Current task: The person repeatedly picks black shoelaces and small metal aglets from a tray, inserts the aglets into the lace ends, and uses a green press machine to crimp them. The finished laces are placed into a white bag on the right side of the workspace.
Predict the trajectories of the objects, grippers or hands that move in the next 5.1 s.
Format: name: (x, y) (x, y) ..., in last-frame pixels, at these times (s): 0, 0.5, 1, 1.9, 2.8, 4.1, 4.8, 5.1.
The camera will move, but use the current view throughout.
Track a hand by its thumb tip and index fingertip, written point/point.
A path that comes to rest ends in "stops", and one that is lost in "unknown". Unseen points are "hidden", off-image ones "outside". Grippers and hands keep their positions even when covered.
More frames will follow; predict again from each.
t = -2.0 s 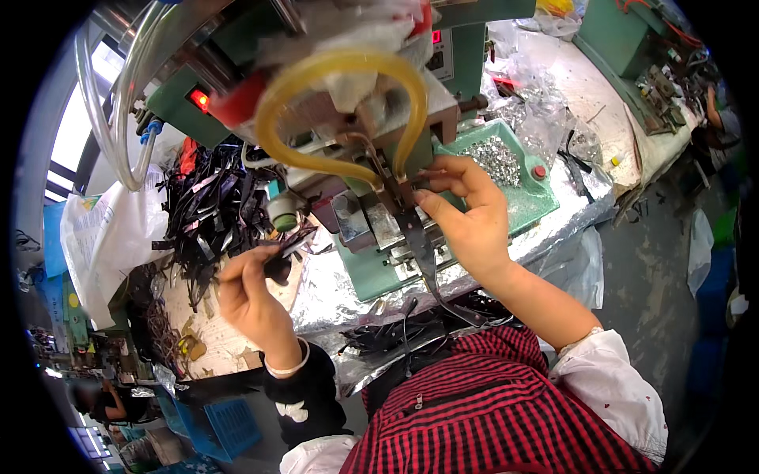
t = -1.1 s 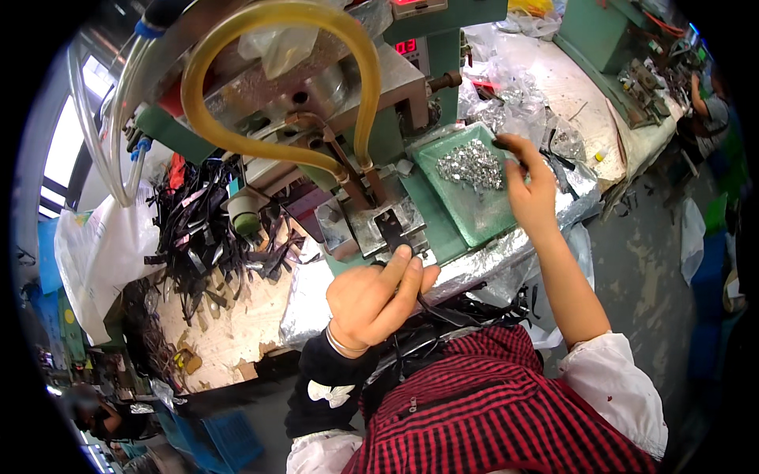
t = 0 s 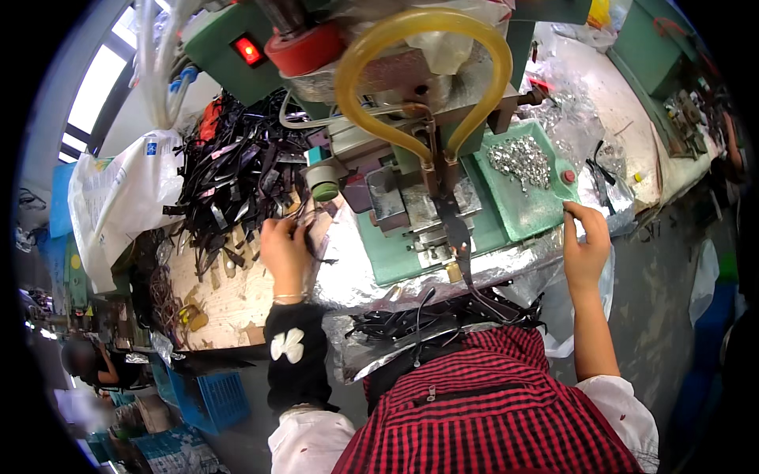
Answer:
black plastic strip: (308, 237) (315, 228) (442, 214) (465, 260) (465, 260) hidden hidden hidden
black plastic strip: hidden hidden hidden hidden (302, 217) (455, 227) (463, 259) (463, 259)
left hand: (300, 224)/(293, 223) (290, 223)/(293, 221) (445, 260)/(446, 250) (288, 355)/(285, 355) (288, 216)/(292, 208) (462, 274)/(468, 259) (312, 218)/(308, 215) (298, 207)/(293, 200)
right hand: (564, 211)/(562, 202) (458, 184)/(462, 159) (497, 212)/(491, 163) (536, 197)/(538, 190) (482, 185)/(481, 168) (526, 196)/(533, 192) (554, 187)/(551, 178) (523, 197)/(515, 186)

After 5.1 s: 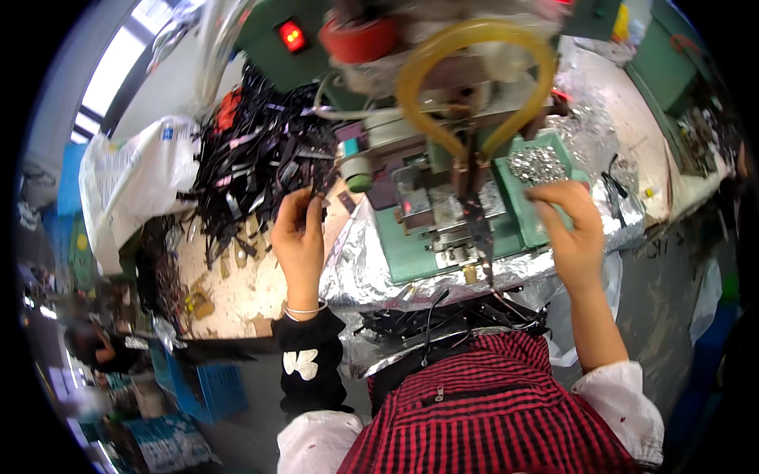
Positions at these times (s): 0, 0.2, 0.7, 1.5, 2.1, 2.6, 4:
black plastic strip: (318, 190) (323, 215) (413, 198) (471, 230) (477, 258) (477, 258) hidden
black plastic strip: hidden hidden hidden hidden hidden (328, 214) (471, 231)
left hand: (318, 202)/(313, 195) (324, 221)/(322, 215) (398, 234)/(397, 231) (479, 270)/(483, 261) (317, 195)/(308, 195) (314, 209)/(318, 202) (475, 275)/(481, 264)
right hand: (540, 204)/(534, 193) (478, 188)/(485, 163) (479, 234)/(488, 160) (548, 201)/(553, 197) (542, 192)/(543, 181) (501, 190)/(505, 171) (537, 190)/(544, 188)

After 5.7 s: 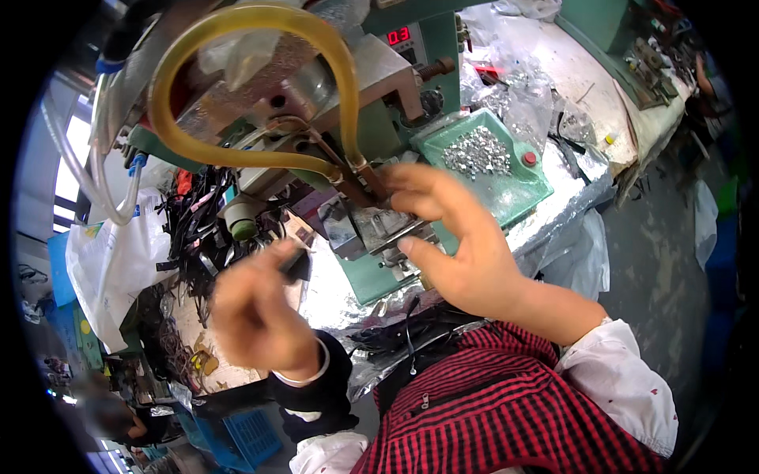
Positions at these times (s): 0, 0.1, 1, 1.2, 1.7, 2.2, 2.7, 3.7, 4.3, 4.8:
black plastic strip: (298, 261) (325, 257) (419, 270) (419, 270) (419, 270) (419, 270) hidden hidden hidden hidden
black plastic strip: hidden hidden hidden hidden (250, 277) (297, 267) (400, 237) (421, 265) (421, 265) hidden
black plastic strip: hidden hidden hidden hidden hidden hidden hidden (245, 211) (293, 258) (311, 276)
left hand: (248, 262)/(252, 253) (304, 275)/(305, 268) (401, 333)/(391, 322) (220, 318)/(210, 308) (265, 285)/(258, 290) (287, 267)/(287, 265) (425, 274)/(424, 269) (259, 222)/(252, 230) (273, 265)/(275, 252) (291, 313)/(288, 299)
right hand: (401, 235)/(397, 165) (420, 229)/(406, 167) (491, 191)/(494, 185) (493, 180)/(491, 172) (528, 195)/(527, 186) (403, 201)/(408, 168) (443, 189)/(434, 134) (470, 177)/(467, 166) (428, 193)/(428, 169) (390, 225)/(397, 162)

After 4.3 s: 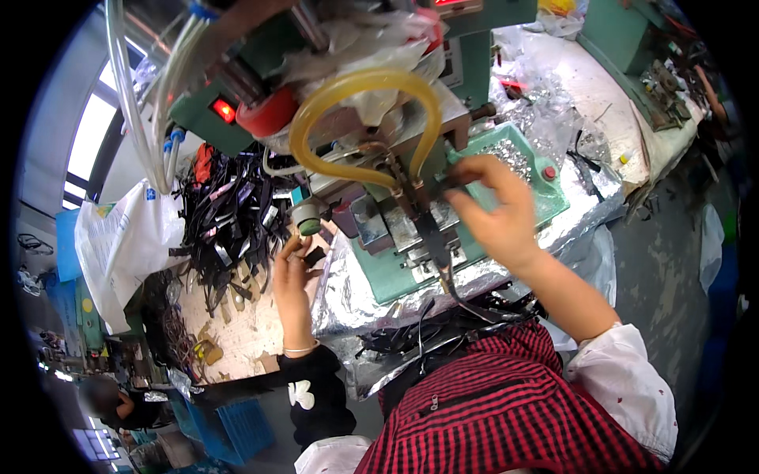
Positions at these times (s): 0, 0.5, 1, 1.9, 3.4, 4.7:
black plastic strip: (311, 254) (335, 270) (429, 240) (463, 254) hidden hidden
black plastic strip: hidden hidden hidden hidden (427, 240) (524, 261)
left hand: (293, 258)/(296, 246) (321, 302)/(319, 289) (452, 272)/(456, 267) (316, 244)/(323, 233) (442, 261)/(447, 257) (304, 219)/(299, 212)
right hand: (458, 198)/(459, 175) (423, 225)/(434, 166) (529, 177)/(521, 163) (505, 184)/(500, 173) (543, 147)/(540, 125) (535, 195)/(532, 187)

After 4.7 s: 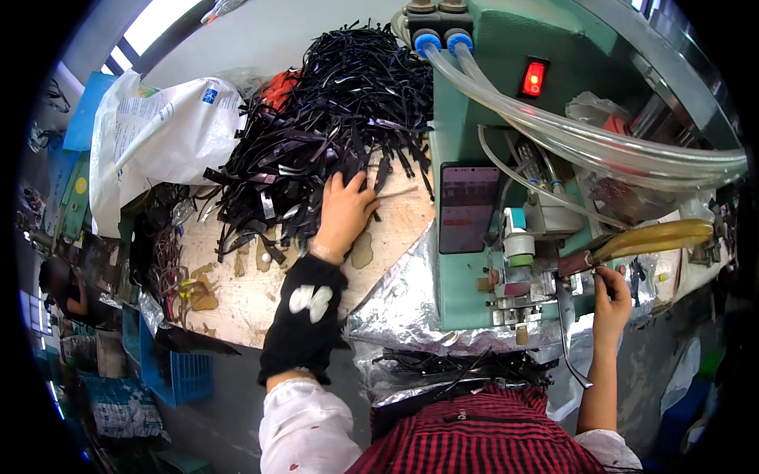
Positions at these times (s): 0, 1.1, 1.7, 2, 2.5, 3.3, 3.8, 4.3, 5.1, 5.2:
black plastic strip: (567, 332) (535, 306) hidden hidden hidden hidden hidden hidden hidden hidden
black plastic strip: hidden hidden (548, 295) (561, 330) (561, 330) (557, 324) hidden hidden hidden hidden
black plastic strip: hidden hidden hidden hidden hidden (466, 287) (569, 301) (564, 304) (564, 331) (564, 331)
left hand: (373, 203)/(371, 194) (543, 327)/(550, 317) (543, 323)/(559, 321) (447, 252)/(450, 243) (405, 119)/(400, 117) (415, 256)/(424, 247) (549, 334)/(563, 334) (548, 337)/(563, 331) (410, 142)/(403, 147) (404, 142)/(398, 147)
right hand: (599, 280)/(600, 272) (567, 312)/(590, 260) (582, 275)/(587, 269) (588, 270)/(591, 267) (598, 276)/(600, 270) (556, 270)/(574, 233) (586, 277)/(588, 254) (583, 278)/(587, 271) (604, 284)/(606, 277) (615, 294)/(617, 286)

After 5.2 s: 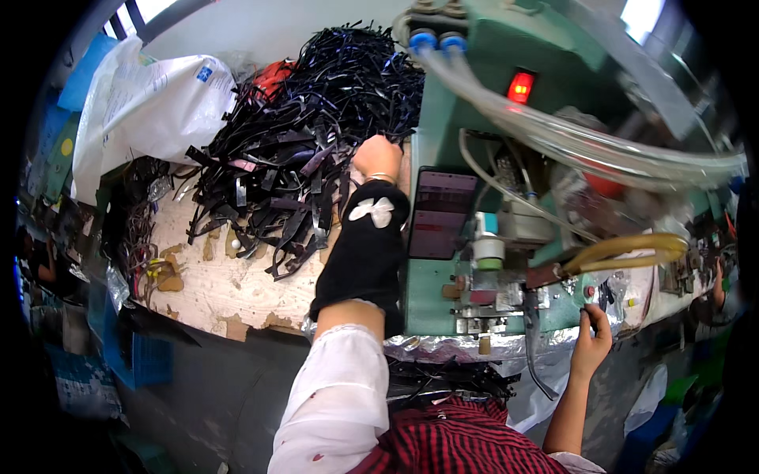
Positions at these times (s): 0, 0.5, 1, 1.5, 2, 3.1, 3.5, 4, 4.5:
black plastic strip: hidden (353, 261) (521, 299) (513, 304) (514, 304) (505, 338) (517, 328) hidden hidden
black plastic strip: hidden hidden hidden hidden hidden (335, 205) (501, 258) (517, 313) (518, 304)
left hand: (391, 146)/(385, 150) (352, 230)/(360, 227) (521, 336)/(534, 324) (520, 344)/(531, 333) (516, 347)/(528, 330) (343, 218)/(338, 213) (470, 267)/(474, 254) (510, 342)/(529, 345) (500, 354)/(522, 340)
right hand: (583, 316)/(586, 309) (531, 276)/(547, 251) (541, 312)/(560, 263) (606, 284)/(624, 267) (553, 295)/(558, 289) (551, 288)/(557, 276) (530, 285)/(551, 248) (593, 277)/(613, 253) (553, 296)/(559, 297)

